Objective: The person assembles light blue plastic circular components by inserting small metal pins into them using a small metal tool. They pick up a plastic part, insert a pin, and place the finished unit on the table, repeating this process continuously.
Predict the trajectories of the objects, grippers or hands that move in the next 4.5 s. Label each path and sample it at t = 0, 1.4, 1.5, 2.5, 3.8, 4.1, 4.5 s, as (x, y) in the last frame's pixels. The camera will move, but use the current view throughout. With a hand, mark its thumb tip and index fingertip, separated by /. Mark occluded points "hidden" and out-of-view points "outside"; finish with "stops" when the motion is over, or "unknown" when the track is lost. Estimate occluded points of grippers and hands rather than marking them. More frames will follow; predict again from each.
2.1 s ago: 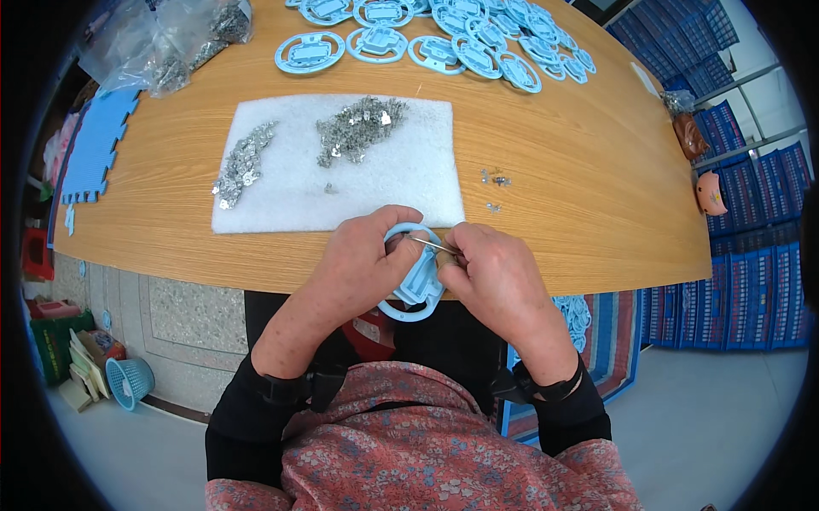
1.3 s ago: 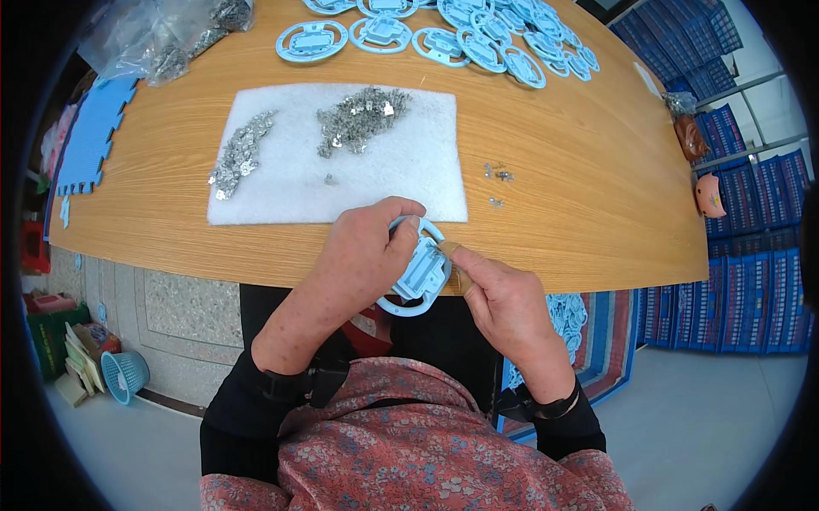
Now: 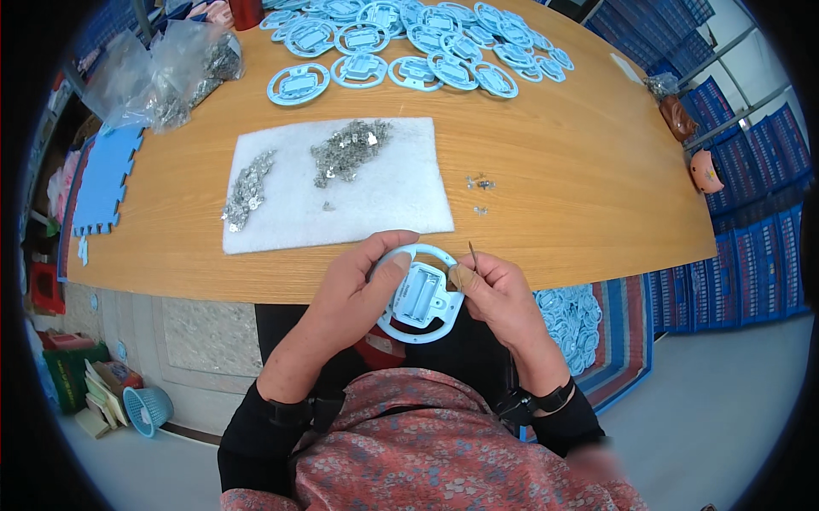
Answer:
light blue plastic wheel: (417, 293) (399, 280) (392, 286) (351, 280) (356, 288) (363, 265) (369, 240)
thin metal hand tool: (473, 257) (493, 271) (481, 275) (392, 193) (424, 179) (458, 179) (482, 198)
small metal pin: hidden hidden hidden (345, 216) (391, 230) hidden hidden
left hand: (400, 262)/(413, 242) (372, 270)/(371, 223) (365, 270)/(365, 222) (331, 221)/(350, 229) (375, 244)/(379, 244) (377, 239)/(373, 213) (368, 237)/(364, 204)
right hand: (453, 272)/(442, 280) (435, 281)/(428, 273) (430, 281)/(421, 274) (351, 220)/(348, 211) (400, 223)/(410, 220) (432, 207)/(437, 208) (455, 215)/(458, 214)

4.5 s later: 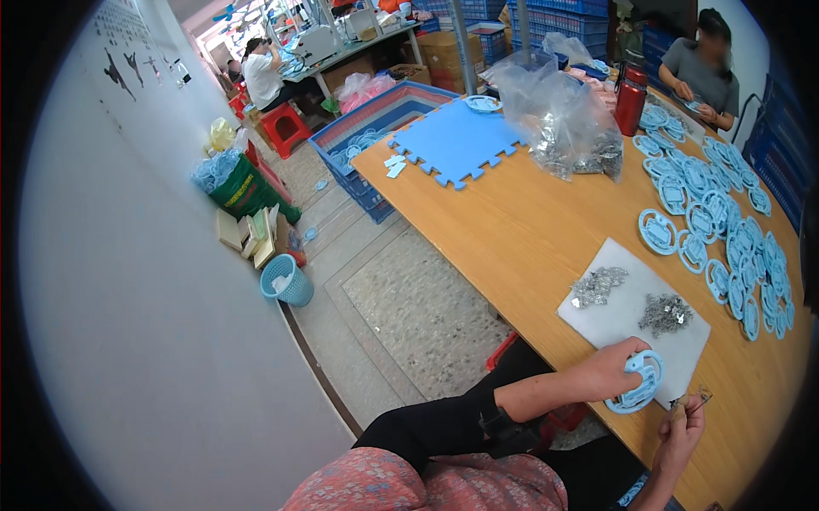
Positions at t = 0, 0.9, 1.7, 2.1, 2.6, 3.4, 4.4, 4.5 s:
light blue plastic wheel: (633, 381) (626, 386) (627, 392) (616, 421) (599, 399) (582, 393) stops
thin metal hand tool: (700, 404) (654, 391) (661, 409) (664, 418) (656, 373) (633, 303) (623, 320) (622, 323)
left hand: (638, 379)/(647, 355) (624, 385)/(633, 356) (627, 387)/(637, 361) (617, 414)/(649, 382) (614, 383)/(627, 397) (584, 382)/(593, 360) (581, 379)/(592, 368) (582, 378)/(593, 369)
right hand: (680, 403)/(681, 404) (645, 397)/(654, 388) (655, 399)/(669, 381) (644, 413)/(632, 411) (631, 410)/(641, 394) (633, 313)/(633, 298) (626, 332)/(627, 323) (624, 336)/(626, 327)

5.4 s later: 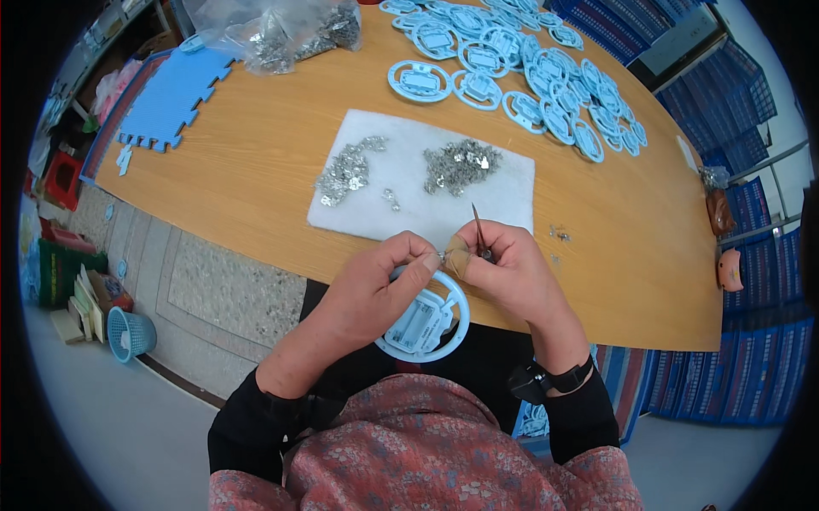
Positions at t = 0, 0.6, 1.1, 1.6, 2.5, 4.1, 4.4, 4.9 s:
light blue plastic wheel: (421, 314) (428, 288) (428, 289) (430, 288) (431, 289) (463, 315) (450, 306) (440, 308)
thin metal hand tool: (480, 233) (481, 270) (453, 271) hidden hidden (528, 281) (505, 285) (523, 288)
small metal pin: (442, 254) (459, 270) hidden hidden hidden hidden hidden hidden
left hand: (433, 263)/(431, 269) (425, 245)/(431, 243) (427, 244)/(431, 243) (428, 243)/(432, 245) (429, 242)/(433, 241) (452, 290)/(467, 274) (464, 296)/(476, 282) (460, 276)/(498, 269)
right hand: (452, 264)/(453, 263) (475, 286)/(476, 272) (455, 281)/(459, 268) (476, 285)/(470, 260) (481, 292)/(462, 262) (529, 295)/(502, 310) (481, 307)/(481, 306) (499, 312)/(491, 304)

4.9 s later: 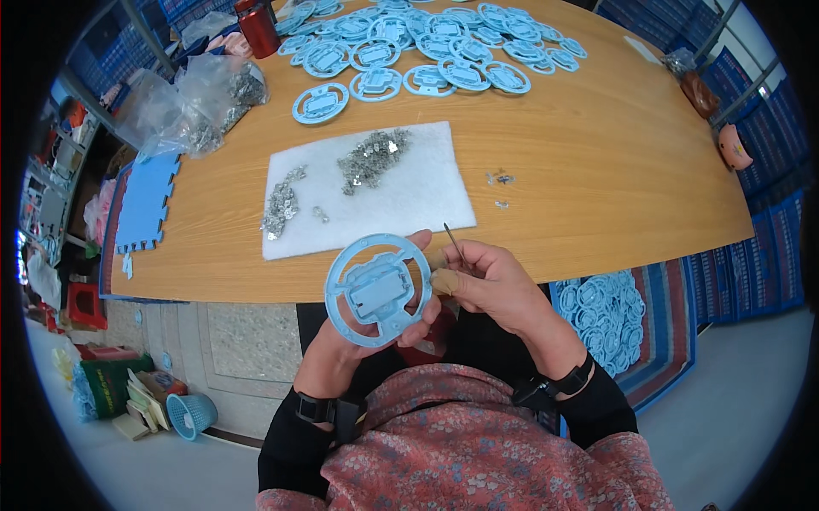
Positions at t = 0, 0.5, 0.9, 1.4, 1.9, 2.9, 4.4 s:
light blue plastic wheel: (377, 290) (590, 311) hidden hidden hidden hidden hidden
light blue plastic wheel: (320, 103) (320, 103) (319, 101) (325, 95) (441, 205) (418, 263) (424, 261)
thin metal hand tool: (456, 245) hidden hidden hidden (533, 220) (490, 159) (467, 227)
left hand: (378, 256)/(428, 236) (513, 302)/(519, 279) (349, 116)/(338, 100) (315, 88)/(317, 88) (398, 184)/(417, 194) (411, 221)/(425, 218) (410, 223)/(423, 219)
right hand: (434, 276)/(433, 271) (602, 316)/(594, 312) (626, 326)/(623, 329) (624, 285)/(619, 280) (522, 241)/(514, 230) (490, 178)/(494, 172) (458, 246)/(457, 228)

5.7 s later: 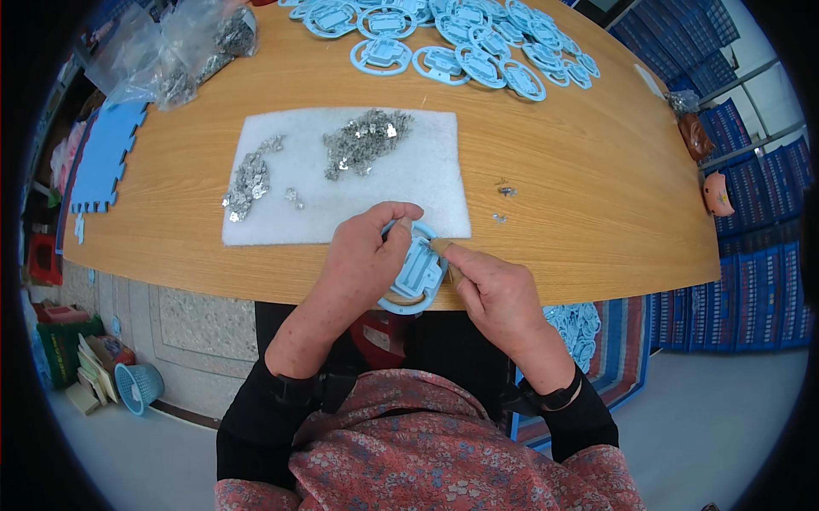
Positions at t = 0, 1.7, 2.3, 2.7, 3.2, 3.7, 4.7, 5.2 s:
right hand: (459, 277)/(445, 246) (461, 275)/(441, 245) (468, 278)/(451, 255) (468, 275)/(456, 256) (478, 277)/(460, 255) (475, 280)/(459, 262) (467, 276)/(453, 254) (467, 268)/(452, 257)

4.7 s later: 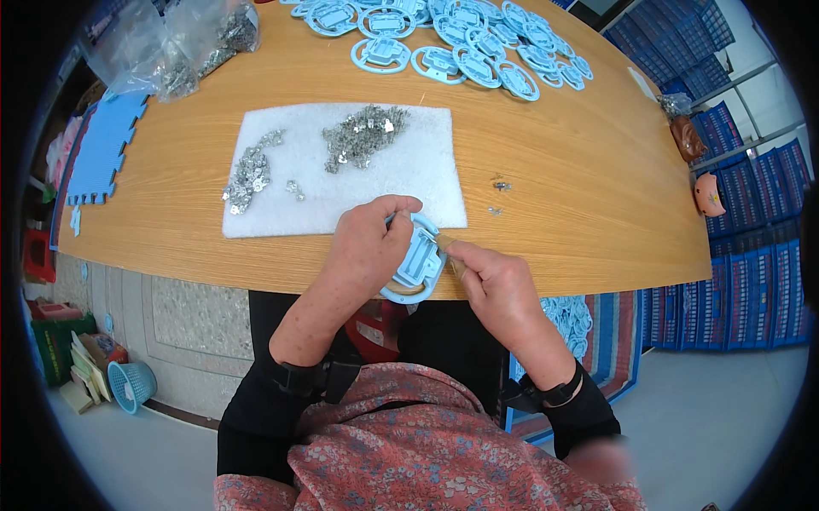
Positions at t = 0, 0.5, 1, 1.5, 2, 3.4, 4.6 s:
light blue plastic wheel: (409, 257) (409, 256) (406, 258) (421, 253) (445, 280) (391, 263) (372, 279)
left hand: (403, 213)/(411, 212) (401, 210)/(410, 204) (400, 214)/(408, 205) (416, 211)/(425, 197) (432, 255)/(430, 224) (376, 229)/(413, 220) (377, 262)/(391, 237)
right hand: (462, 267)/(449, 246) (462, 259)/(447, 248) (452, 258)/(436, 243) (469, 252)/(461, 233) (487, 239)/(483, 256) (475, 264)/(463, 248) (395, 323)/(398, 289)

